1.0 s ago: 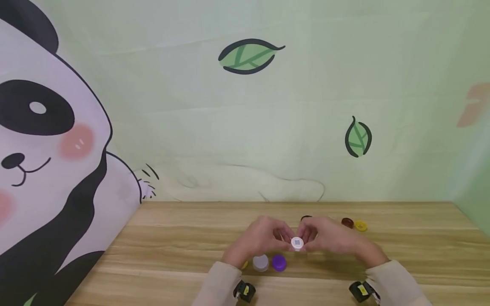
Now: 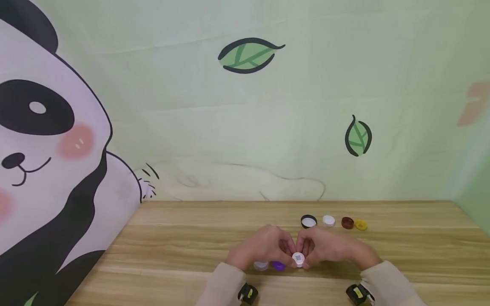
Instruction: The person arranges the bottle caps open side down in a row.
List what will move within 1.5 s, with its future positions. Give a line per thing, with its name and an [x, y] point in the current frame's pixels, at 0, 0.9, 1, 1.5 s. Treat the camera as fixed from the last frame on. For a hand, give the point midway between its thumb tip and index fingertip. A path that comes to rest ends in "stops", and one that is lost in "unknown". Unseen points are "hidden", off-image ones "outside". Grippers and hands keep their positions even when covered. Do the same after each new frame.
left hand: [288, 252] [288, 253] [287, 252] [288, 238]
right hand: [294, 253] [295, 254] [296, 253] [296, 232]

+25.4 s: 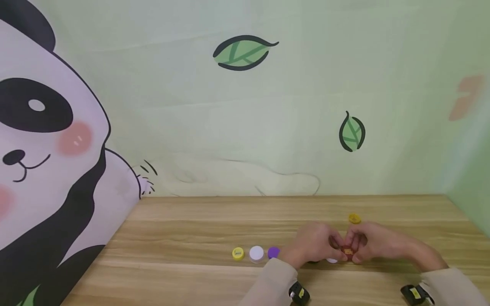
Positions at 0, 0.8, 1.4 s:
left hand: [333, 245] [330, 214] [336, 213]
right hand: [339, 245] [341, 209] [345, 212]

